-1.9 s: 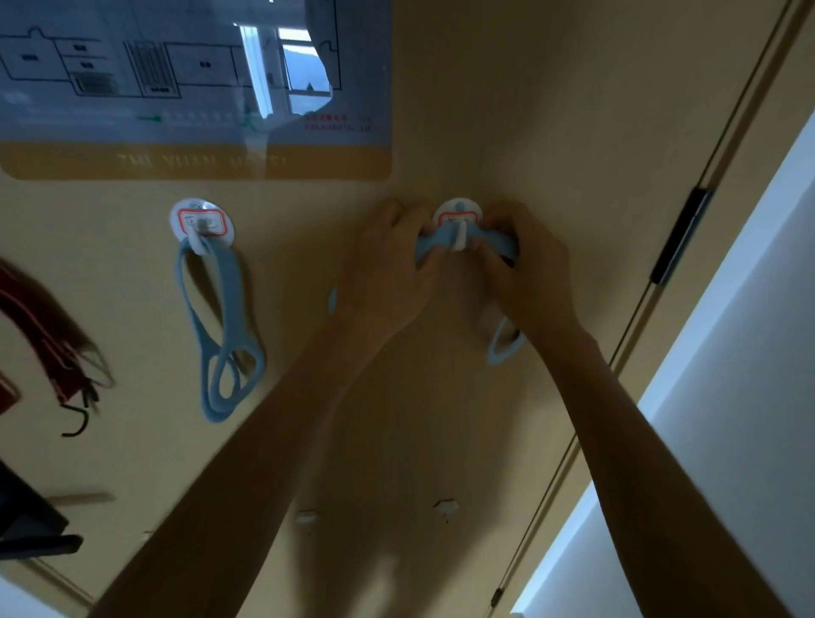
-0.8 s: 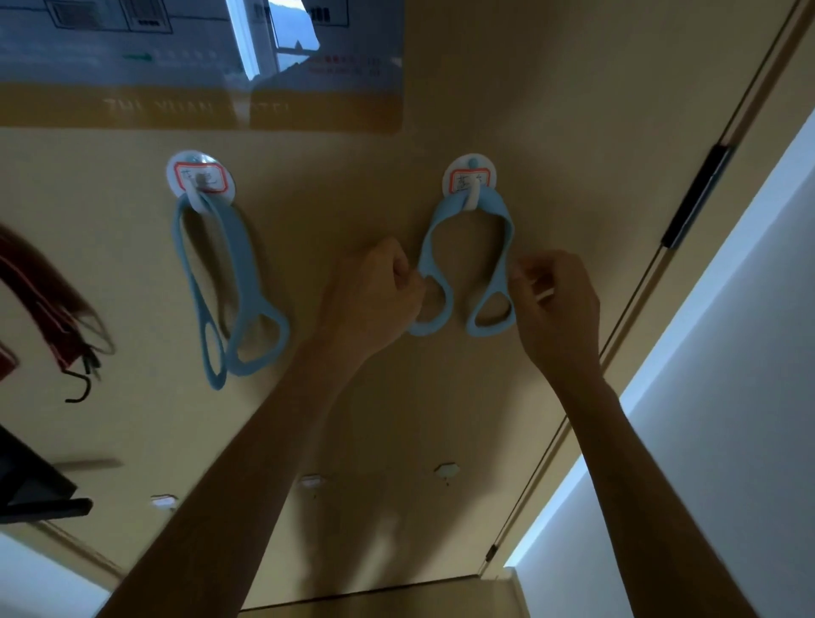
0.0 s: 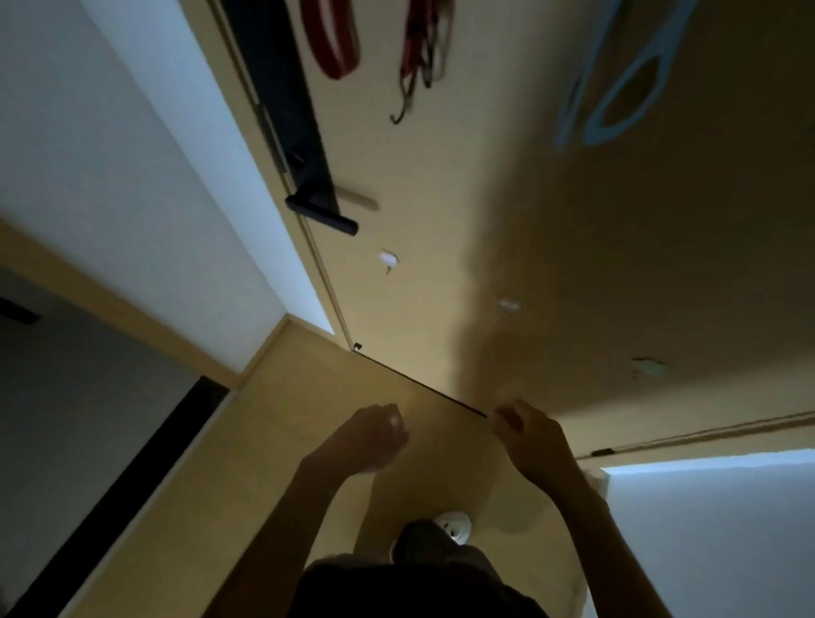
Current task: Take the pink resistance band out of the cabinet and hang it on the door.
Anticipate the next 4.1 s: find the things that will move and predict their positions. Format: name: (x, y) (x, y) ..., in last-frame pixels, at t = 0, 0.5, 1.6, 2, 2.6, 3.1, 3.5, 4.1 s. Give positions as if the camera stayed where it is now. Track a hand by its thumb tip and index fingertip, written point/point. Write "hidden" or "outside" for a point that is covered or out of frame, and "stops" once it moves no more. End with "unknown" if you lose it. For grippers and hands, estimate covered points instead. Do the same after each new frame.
left hand: (408, 427)/(401, 429) outside outside unknown
right hand: (490, 413)/(490, 418) (195, 593)/(207, 568) outside unknown

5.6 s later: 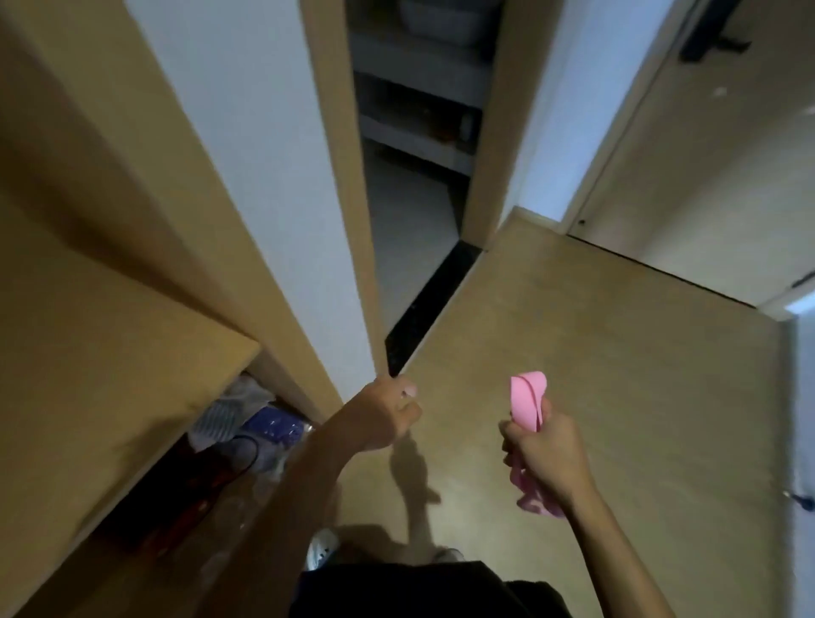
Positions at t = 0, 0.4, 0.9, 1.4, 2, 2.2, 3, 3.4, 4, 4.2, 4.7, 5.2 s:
pink resistance band: (530, 427) (661, 445) (733, 366) outside outside outside outside outside outside outside outside (804, 54)
pink resistance band: (530, 427) (661, 445) (733, 366) outside outside outside outside outside outside outside outside (809, 51)
left hand: (412, 402)/(412, 395) (519, 389)/(512, 383) (616, 272)/(608, 274) (728, 212)/(714, 219) (760, 148)/(749, 156) (796, 113)/(784, 121) outside outside outside outside outside (806, 40)/(805, 34)
right hand: (508, 429)/(515, 420) (646, 435)/(649, 430) (718, 355)/(718, 357) outside outside outside outside outside outside outside outside (808, 56)/outside

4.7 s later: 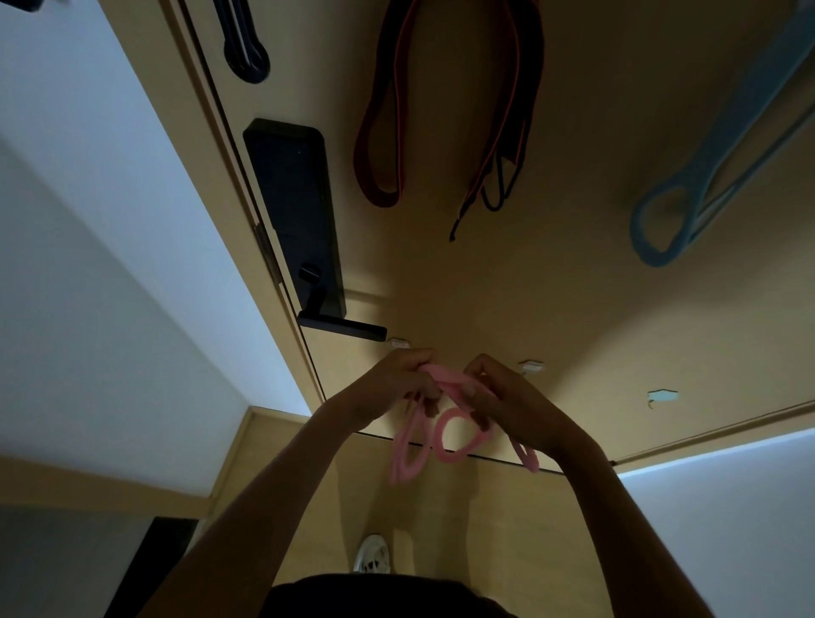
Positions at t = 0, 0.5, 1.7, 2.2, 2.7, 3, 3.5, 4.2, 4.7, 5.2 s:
pink resistance band: (448, 398) (443, 406) (412, 408) (399, 352) (400, 365) (397, 383) (396, 372) stops
pink resistance band: (451, 392) (451, 397) (412, 406) (398, 353) (399, 364) (396, 382) (396, 376) (396, 378) (391, 385) (392, 395)
left hand: (439, 395)/(433, 390) (438, 378)/(423, 389) (400, 398)/(391, 408) (383, 347)/(383, 349) (394, 355)/(392, 372) (391, 366)/(394, 376) (401, 389)/(401, 372) (388, 377)/(384, 367) (382, 384)/(379, 374) (383, 392)/(377, 384)
right hand: (454, 388)/(465, 392) (451, 410)/(467, 407) (427, 396)/(435, 405) (413, 352)/(413, 352) (404, 360)/(400, 380) (403, 382)/(410, 375) (404, 384)/(408, 367) (407, 387)/(402, 371) (403, 386)/(400, 383) (406, 400)/(403, 394)

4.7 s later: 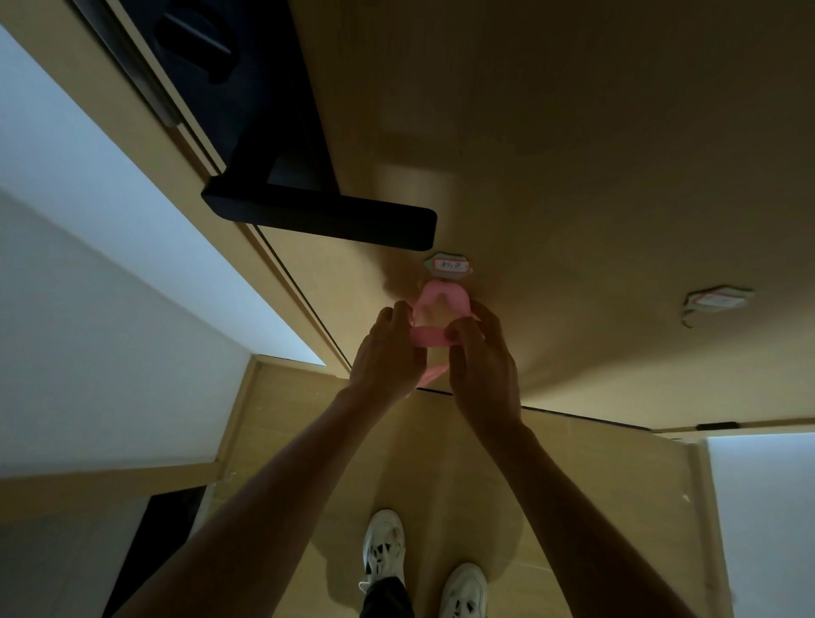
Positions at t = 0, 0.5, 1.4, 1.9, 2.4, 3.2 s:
pink resistance band: (433, 338) (436, 354) (608, 382) (704, 345) (702, 323) (673, 342)
left hand: (417, 336)/(411, 319) (419, 349)/(408, 335) (610, 382)/(602, 361) (686, 343)/(677, 321) (680, 322)/(669, 312) (661, 325)/(649, 332)
right hand: (456, 339)/(449, 335) (459, 361)/(455, 352) (631, 397)/(628, 384) (733, 352)/(728, 339) (723, 319)/(733, 322) (677, 347)/(677, 338)

